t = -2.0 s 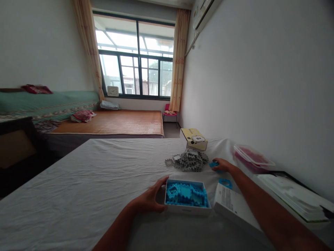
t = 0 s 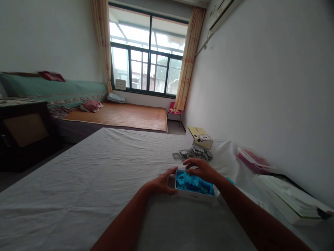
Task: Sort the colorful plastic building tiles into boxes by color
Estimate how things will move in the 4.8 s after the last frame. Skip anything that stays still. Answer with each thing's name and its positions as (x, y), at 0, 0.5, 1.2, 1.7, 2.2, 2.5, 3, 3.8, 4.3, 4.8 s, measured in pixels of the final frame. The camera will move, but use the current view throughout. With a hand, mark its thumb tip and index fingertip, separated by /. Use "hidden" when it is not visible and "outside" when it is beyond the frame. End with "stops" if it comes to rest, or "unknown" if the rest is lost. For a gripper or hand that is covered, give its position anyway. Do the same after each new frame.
small white box base: (196, 186) (196, 186) (196, 186) (196, 186) (196, 186) (196, 186) (196, 186) (195, 195) (219, 176) (235, 164)
white box lid: (249, 201) (249, 201) (249, 201) (237, 201) (225, 174) (197, 178) (192, 181) (196, 180) (220, 166) (236, 157)
left hand: (175, 196)/(178, 167) (175, 195)/(178, 167) (175, 195)/(177, 167) (175, 195)/(178, 167) (175, 195)/(178, 167) (175, 196)/(178, 168) (175, 197)/(178, 168) (174, 195)/(179, 168) (175, 192)/(180, 171) (174, 192)/(181, 174)
right hand: (188, 172)/(184, 165) (229, 184)/(226, 177) (198, 177)/(196, 171) (216, 184)/(212, 172) (230, 189)/(226, 165) (204, 194)/(196, 167) (199, 194)/(190, 170) (211, 207)/(212, 173) unknown

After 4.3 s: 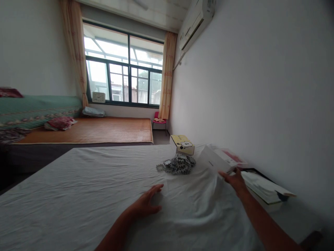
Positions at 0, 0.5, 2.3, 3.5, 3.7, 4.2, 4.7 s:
small white box base: (203, 180) (214, 166) stops
white box lid: (201, 171) (215, 159) stops
yellow cartoon box lid: (183, 142) (183, 142) (179, 142) (139, 204) (144, 203) (152, 214) (158, 160)
white cardboard shoebox base: (182, 150) (182, 150) (177, 150) outside outside outside outside
left hand: (158, 211)/(163, 186) (157, 211)/(163, 189) (158, 209)/(165, 194) outside/(117, 239) (107, 240)/(119, 227) (120, 229)/(118, 211) (112, 234)/(114, 213)

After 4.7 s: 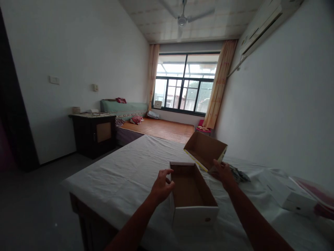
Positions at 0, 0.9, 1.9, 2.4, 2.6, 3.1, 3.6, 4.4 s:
yellow cartoon box lid: (206, 151) (183, 151) stops
white cardboard shoebox base: (192, 194) (207, 180) stops
bunch of gray plastic tiles: hidden hidden (229, 172) (228, 171) (227, 168) (208, 181) (198, 185) (198, 185)
left hand: (172, 182)/(173, 171) (189, 171)/(187, 165) (186, 173)/(191, 167) (187, 171)/(190, 169) (187, 171)/(190, 169) (187, 171)/(191, 169) (180, 164)/(182, 170) (183, 167)/(186, 169)
right hand: (215, 160)/(217, 160) (218, 174)/(222, 163) (227, 174)/(229, 170) (230, 174)/(231, 169) (230, 170)/(233, 165) (212, 181)/(205, 173) (213, 163)/(213, 156) (216, 182)/(214, 171)

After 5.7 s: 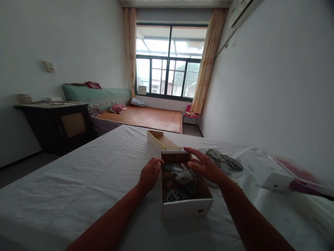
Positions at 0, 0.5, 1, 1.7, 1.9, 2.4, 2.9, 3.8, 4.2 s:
gray plastic tiles: hidden (208, 173) (212, 169) (217, 164) (217, 151) hidden hidden hidden hidden
bunch of gray plastic tiles: hidden hidden hidden hidden hidden (213, 153) (216, 156) (221, 161) (213, 152)
right hand: (192, 160)/(187, 148) (208, 183)/(207, 164) unknown

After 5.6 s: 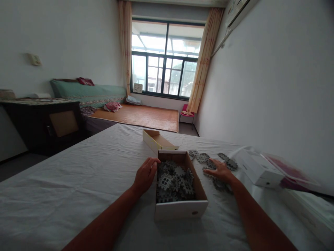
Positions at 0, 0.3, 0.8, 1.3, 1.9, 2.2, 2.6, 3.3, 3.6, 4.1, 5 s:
bunch of gray plastic tiles: (210, 166) (211, 167) (211, 165) (202, 152) (177, 187) hidden hidden hidden hidden hidden hidden
bunch of gray plastic tiles: hidden hidden hidden hidden (203, 156) (200, 159) (204, 160) (207, 164) (206, 165) (209, 156) (180, 181)
right hand: (205, 172)/(207, 160) (207, 171)/(208, 160) (209, 169)/(210, 159) (200, 159)/(204, 145) (187, 162)/(184, 155) (197, 162)/(195, 158) (199, 164)/(200, 154) (204, 172)/(205, 162) (204, 170)/(204, 165) (209, 156)/(210, 150) (217, 159)/(221, 155)

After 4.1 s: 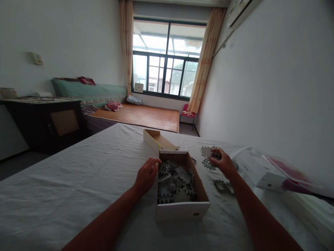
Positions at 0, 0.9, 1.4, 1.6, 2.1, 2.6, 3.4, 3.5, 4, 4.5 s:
bunch of gray plastic tiles: (210, 156) (182, 181) hidden hidden hidden hidden hidden hidden hidden hidden
gray plastic tiles: (235, 166) (224, 158) (224, 162) (221, 160) hidden hidden hidden hidden hidden hidden
right hand: (210, 157)/(212, 151) (218, 160)/(222, 155) (222, 162)/(223, 163) (217, 151)/(216, 152) (205, 157)/(204, 153) (227, 194)/(219, 175) (192, 152)/(188, 144) (193, 151)/(190, 148) (192, 161)/(189, 156) (168, 149)/(168, 146)

